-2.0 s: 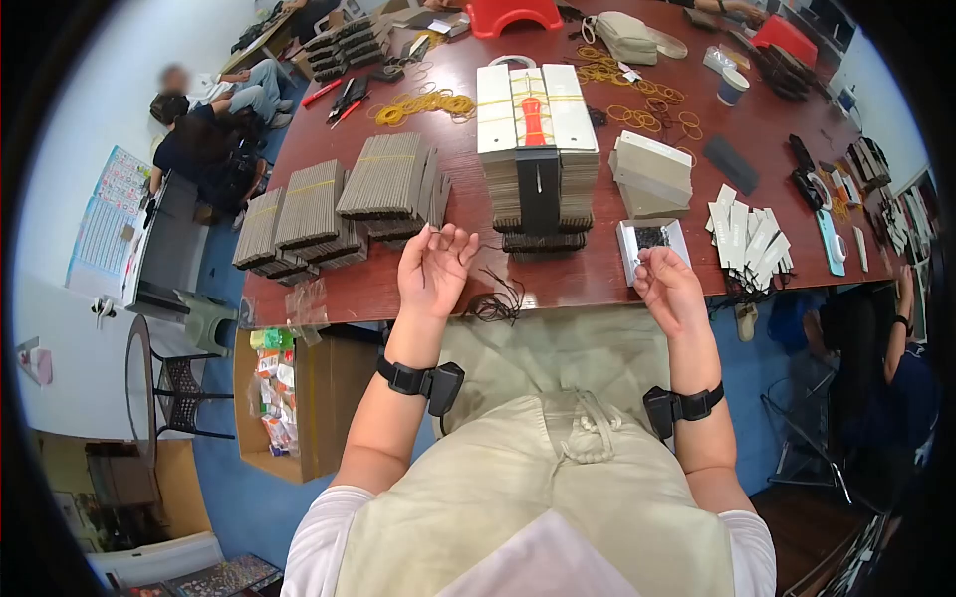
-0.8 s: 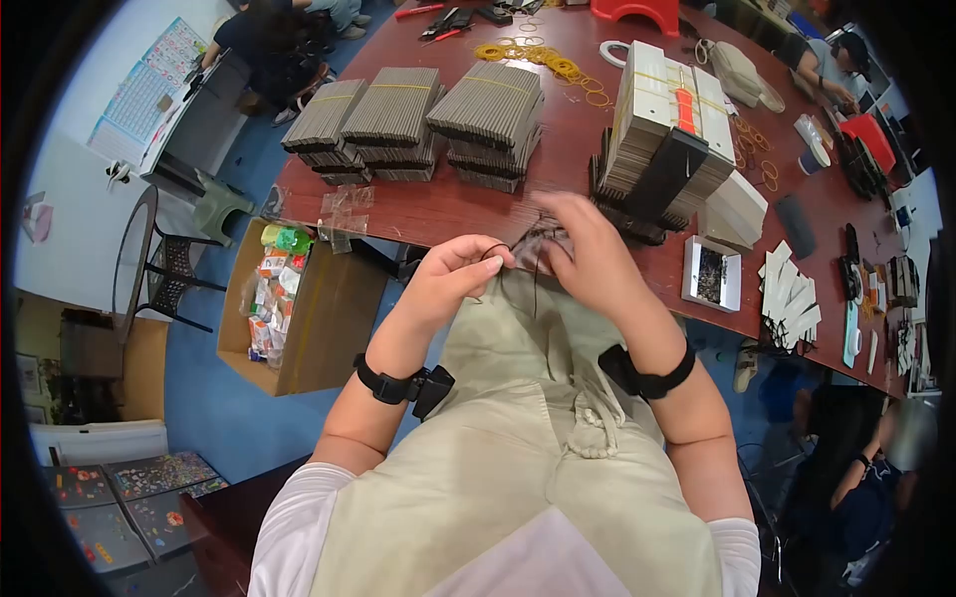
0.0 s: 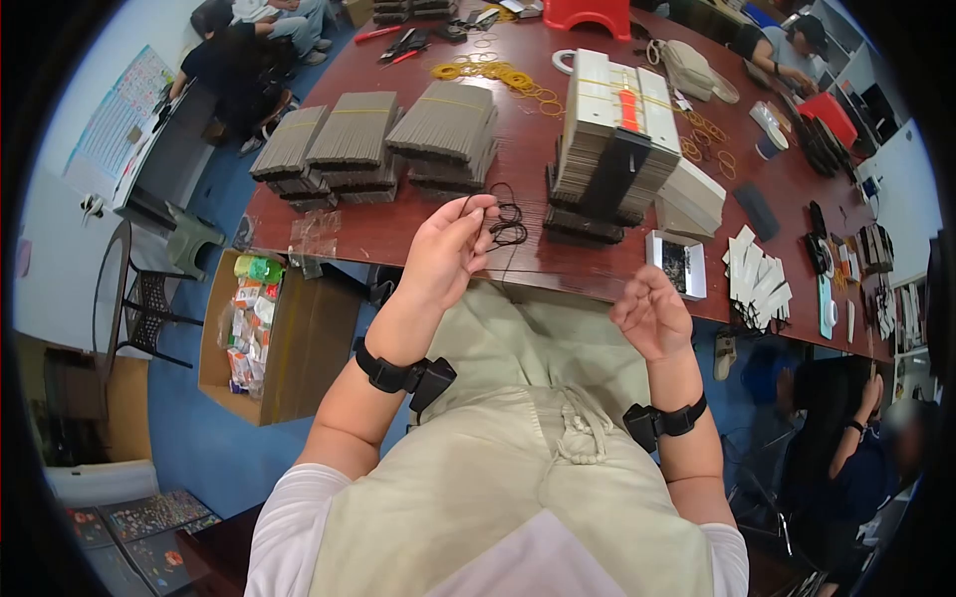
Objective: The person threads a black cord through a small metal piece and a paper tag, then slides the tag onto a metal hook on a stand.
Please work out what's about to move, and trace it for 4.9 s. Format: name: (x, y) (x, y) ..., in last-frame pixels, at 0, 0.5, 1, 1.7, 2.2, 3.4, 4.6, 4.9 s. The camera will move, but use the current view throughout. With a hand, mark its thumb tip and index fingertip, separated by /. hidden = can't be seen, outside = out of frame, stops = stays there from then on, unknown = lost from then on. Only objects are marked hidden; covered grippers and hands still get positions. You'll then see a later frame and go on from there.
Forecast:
single black cord: (478, 209) (585, 292) (602, 291) (615, 262) (601, 268) (610, 273) (604, 267) (610, 286)
left hand: (479, 216)/(491, 199) (576, 277)/(587, 247) (576, 302)/(596, 301) (603, 266)/(604, 267) (591, 271)/(590, 272) (594, 277)/(597, 272) (601, 270)/(601, 266) (604, 290)/(604, 287)
right hand: (654, 297)/(640, 268) (619, 278)/(606, 276) (616, 258)/(588, 264) (620, 266)/(614, 268) (665, 276)/(675, 274) (633, 260)/(621, 261) (619, 261)/(611, 254) (622, 275)/(624, 265)

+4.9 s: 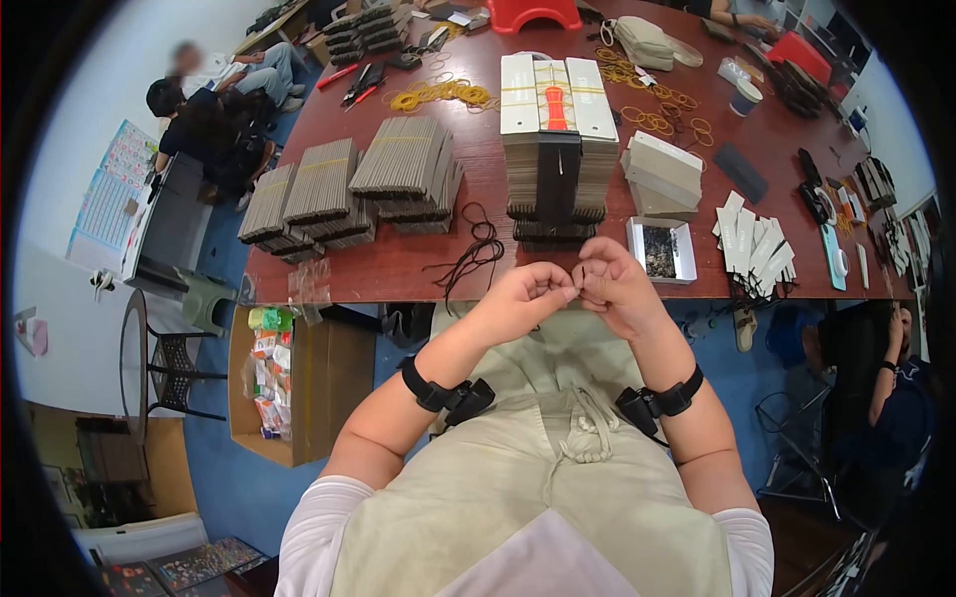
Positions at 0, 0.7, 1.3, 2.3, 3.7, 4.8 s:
single black cord: (578, 290) (573, 275) (568, 288) (579, 265) (565, 291) (584, 285)
small metal piece: (581, 281) (567, 292) hidden (572, 273) (562, 287) hidden
left hand: (572, 294)/(573, 292) (550, 277)/(547, 271) (559, 277)/(558, 273) (560, 284)/(559, 277) (548, 289)/(552, 287) (575, 265)/(579, 292)
right hand: (587, 277)/(588, 265) (572, 287)/(577, 279) (575, 277)/(578, 278) (580, 274)/(589, 272) (574, 288)/(574, 284) (587, 301)/(584, 287)

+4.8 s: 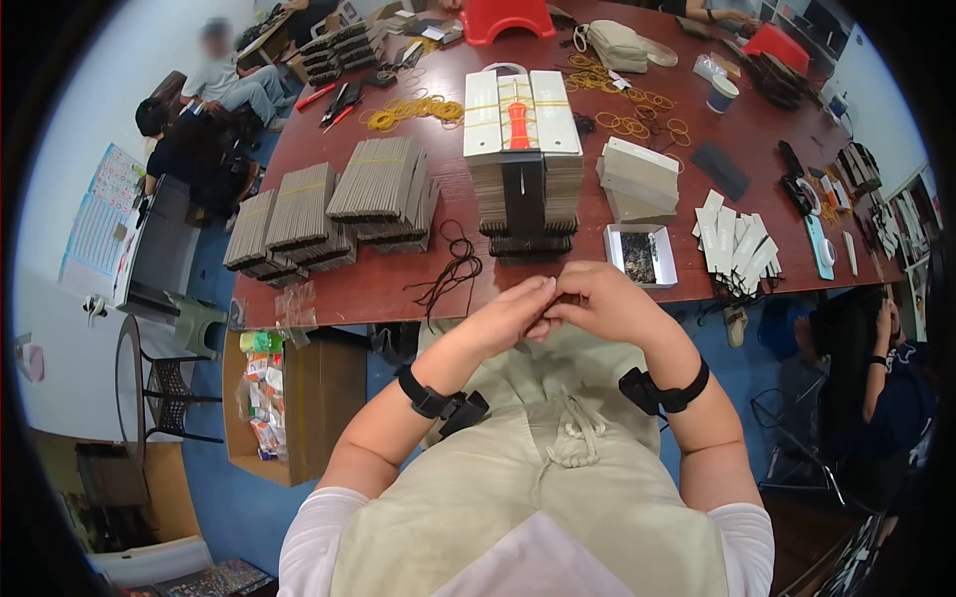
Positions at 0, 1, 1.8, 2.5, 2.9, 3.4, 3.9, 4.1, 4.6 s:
single black cord: (559, 298) (555, 268) (503, 272) (508, 214) (506, 213) (504, 227) (504, 220) (485, 248) (502, 240)
grey paper tag: hidden hidden (643, 161) (533, 207) (529, 201) (546, 203) (538, 232) (497, 252) (503, 262)
left hand: (548, 279)/(554, 306) (561, 277)/(566, 299) (498, 272)/(513, 295) (505, 242)/(506, 275) (486, 227)/(501, 249) (496, 256)/(496, 255) (478, 256)/(485, 258) (471, 265)/(479, 267) (479, 271)/(486, 278)
right hand: (562, 315)/(558, 301) (628, 212)/(632, 203) (646, 186)/(650, 178) (541, 216)/(545, 214) (517, 218)/(560, 192) (544, 207)/(572, 202) (535, 227)/(532, 205) (524, 249)/(515, 227) (525, 209)/(524, 223)

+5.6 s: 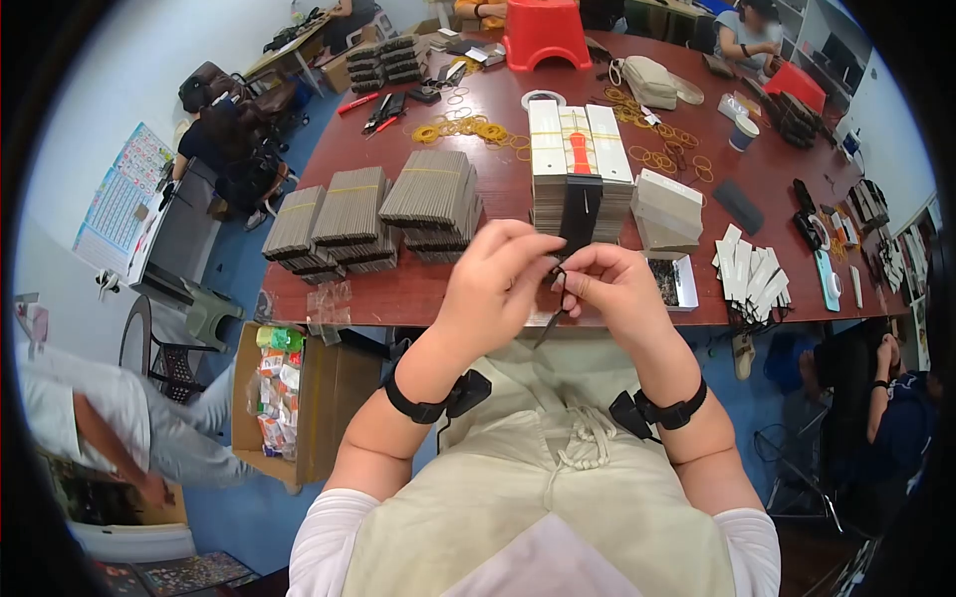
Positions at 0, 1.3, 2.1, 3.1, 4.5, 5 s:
single black cord: (559, 275) (576, 290) (634, 323) hidden hidden hidden
grey paper tag: (550, 324) (547, 299) (592, 324) hidden hidden hidden
single black cord: hidden hidden hidden (533, 295) (562, 278) (567, 298)
left hand: (535, 267)/(548, 239) (551, 310)/(556, 278) (576, 334)/(580, 300) (529, 279)/(527, 278) (545, 282)/(543, 269) (565, 289)/(552, 271)
right hand: (568, 279)/(562, 270) (619, 257)/(612, 259) (623, 325)/(631, 323) (536, 315)/(552, 304) (583, 282)/(571, 278) (580, 285)/(566, 283)

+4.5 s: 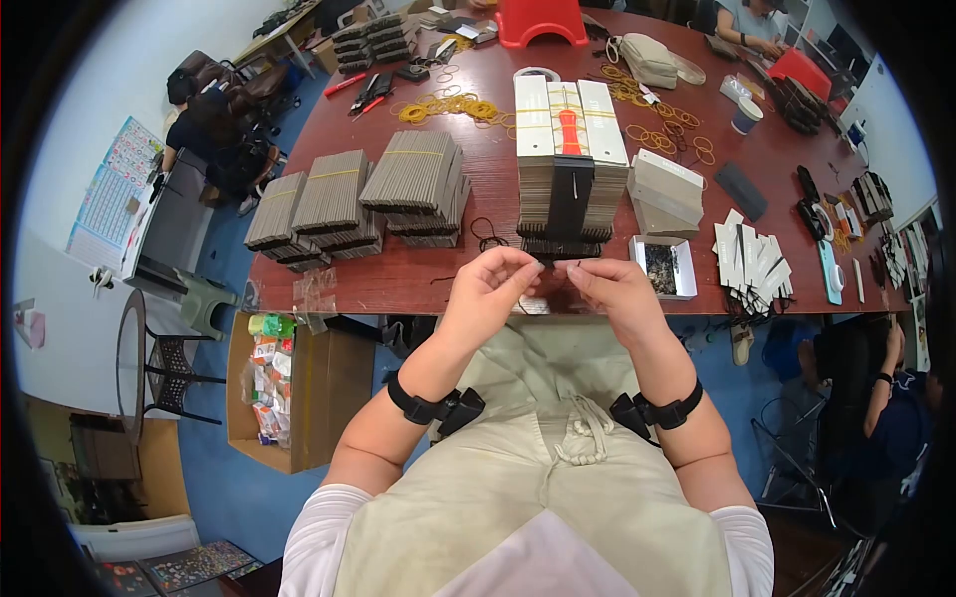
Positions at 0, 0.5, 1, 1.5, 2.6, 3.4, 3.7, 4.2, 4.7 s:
single black cord: (550, 267) (555, 289) (577, 267) (569, 284) (579, 281) (587, 287) stops
left hand: (531, 271)/(530, 256) (554, 279)/(539, 259) (567, 278)/(571, 261) (563, 285)/(565, 289) (568, 286)/(572, 290) (572, 291)/(576, 293) stops
right hand: (573, 272)/(560, 267) (569, 275)/(555, 272) (578, 270)/(562, 272) (664, 281)/(668, 271) (672, 258)/(671, 251) (604, 290)/(624, 278) stops

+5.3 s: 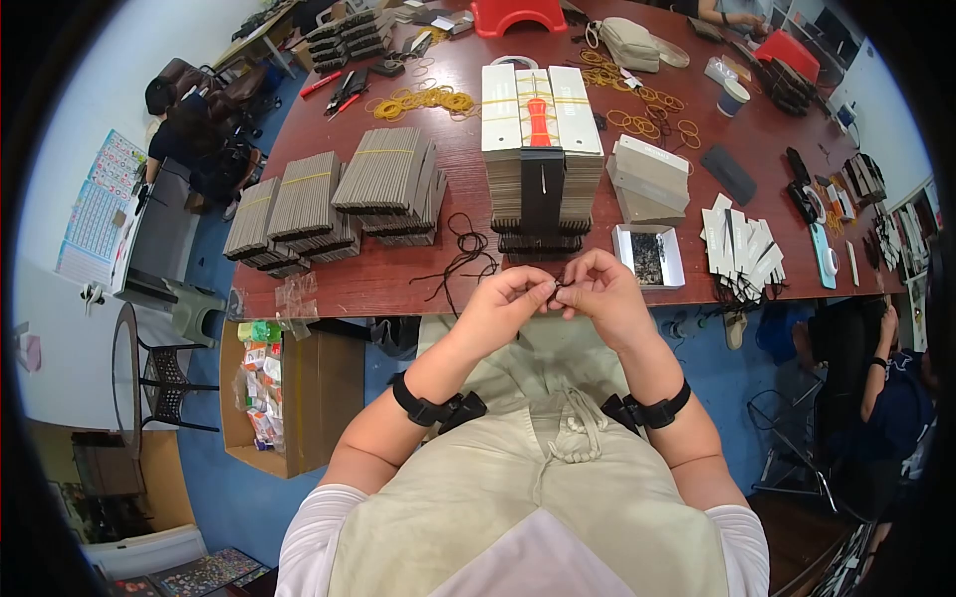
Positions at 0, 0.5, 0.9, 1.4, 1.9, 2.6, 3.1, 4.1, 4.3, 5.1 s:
single black cord: (557, 287) (566, 293) (548, 310) (565, 274) (560, 279) (566, 272) (568, 273) (554, 308) (562, 311) (566, 291)
left hand: (549, 289)/(556, 291) (557, 301)/(560, 298) (535, 306)/(532, 301) (548, 289)/(547, 282) (543, 283)/(544, 276) (541, 298)/(540, 291) (542, 289)/(550, 283) (535, 298)/(537, 297) (534, 298)/(538, 298) (549, 308)/(549, 303)
right hand: (563, 293)/(575, 278) (571, 289)/(569, 284) (558, 311)/(561, 305) (557, 291)/(561, 287) (564, 277)/(571, 279) (560, 284)/(572, 284) (560, 291)/(571, 288) (558, 299)/(556, 295) (559, 298)/(554, 296) (562, 291)/(559, 282)

